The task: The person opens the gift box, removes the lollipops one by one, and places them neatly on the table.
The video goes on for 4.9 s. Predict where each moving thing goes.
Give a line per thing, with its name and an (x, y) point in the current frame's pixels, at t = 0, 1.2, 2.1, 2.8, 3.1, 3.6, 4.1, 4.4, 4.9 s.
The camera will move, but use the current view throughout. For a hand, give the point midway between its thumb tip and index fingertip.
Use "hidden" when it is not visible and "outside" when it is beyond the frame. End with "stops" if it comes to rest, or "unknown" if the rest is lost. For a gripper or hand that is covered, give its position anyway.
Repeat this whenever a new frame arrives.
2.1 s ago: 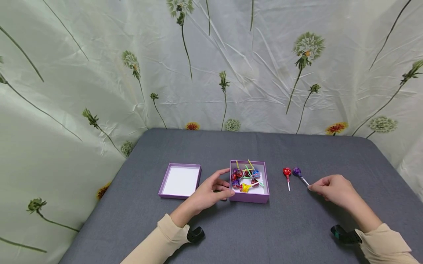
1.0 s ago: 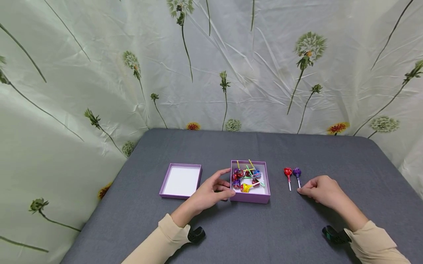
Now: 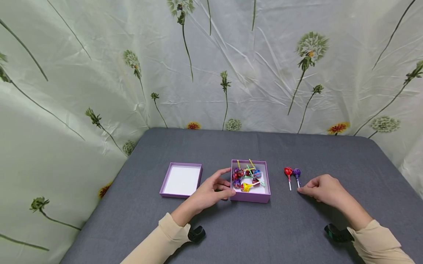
right hand: (302, 193) (275, 168) (248, 163) (236, 164) (236, 165) (240, 166) (242, 164) (242, 163) (246, 161)

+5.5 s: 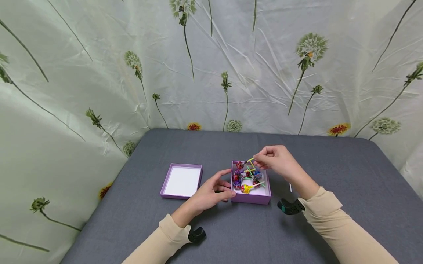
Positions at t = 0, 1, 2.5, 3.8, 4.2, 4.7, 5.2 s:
dark red lollipop with yellow stick: (241, 164) (255, 162) (280, 164) (306, 167) (310, 170) (310, 174) (310, 176)
right hand: (253, 160) (268, 158) (293, 162) (320, 167) (323, 173) (325, 188) (316, 194)

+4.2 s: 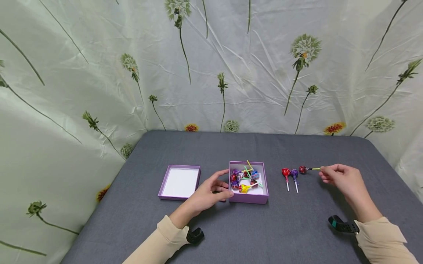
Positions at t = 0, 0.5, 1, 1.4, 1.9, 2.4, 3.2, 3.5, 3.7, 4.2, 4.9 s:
dark red lollipop with yellow stick: (305, 169) (305, 173) (305, 175) (303, 175) (303, 175) (303, 176) (300, 180) stops
right hand: (319, 172) (321, 187) (312, 193) (308, 194) (309, 194) (309, 195) (302, 181) (294, 175) (287, 172) (274, 165) (257, 161)

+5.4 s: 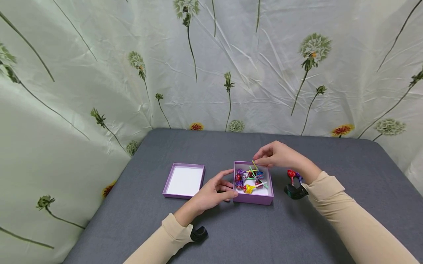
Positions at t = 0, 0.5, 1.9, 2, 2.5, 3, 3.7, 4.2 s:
red lollipop with green stick: (258, 182) (258, 181) (253, 180) (253, 180) (253, 175) (254, 173) (259, 168) (271, 166)
right hand: (253, 163) (249, 168) (252, 167) (253, 166) (258, 164) (265, 165) (273, 166) (287, 166)

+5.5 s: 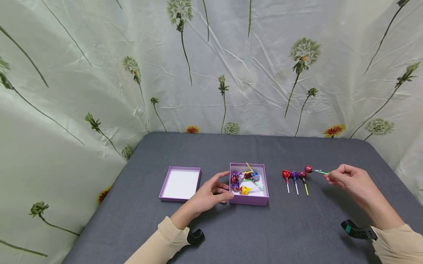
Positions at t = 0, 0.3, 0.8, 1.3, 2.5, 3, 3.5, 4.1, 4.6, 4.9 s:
red lollipop with green stick: (311, 169) (315, 171) (314, 174) (312, 179) stops
right hand: (328, 178) (330, 180) (329, 188) (320, 199) (314, 190) (293, 172) (273, 162) (253, 161) (245, 164) (244, 165)

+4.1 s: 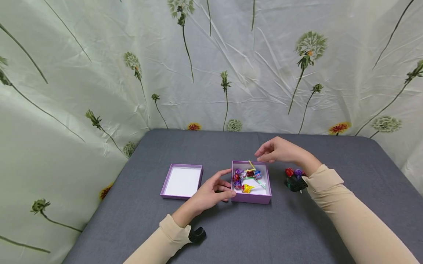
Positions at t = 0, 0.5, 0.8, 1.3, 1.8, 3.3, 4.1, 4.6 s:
blue lollipop with yellow stick: (258, 174) (258, 174) (257, 174) (257, 174) (257, 172) (257, 165) (259, 164) (266, 160)
right hand: (255, 159) (248, 162) (247, 163) (249, 162) (251, 160) (262, 157) (271, 158) (282, 157)

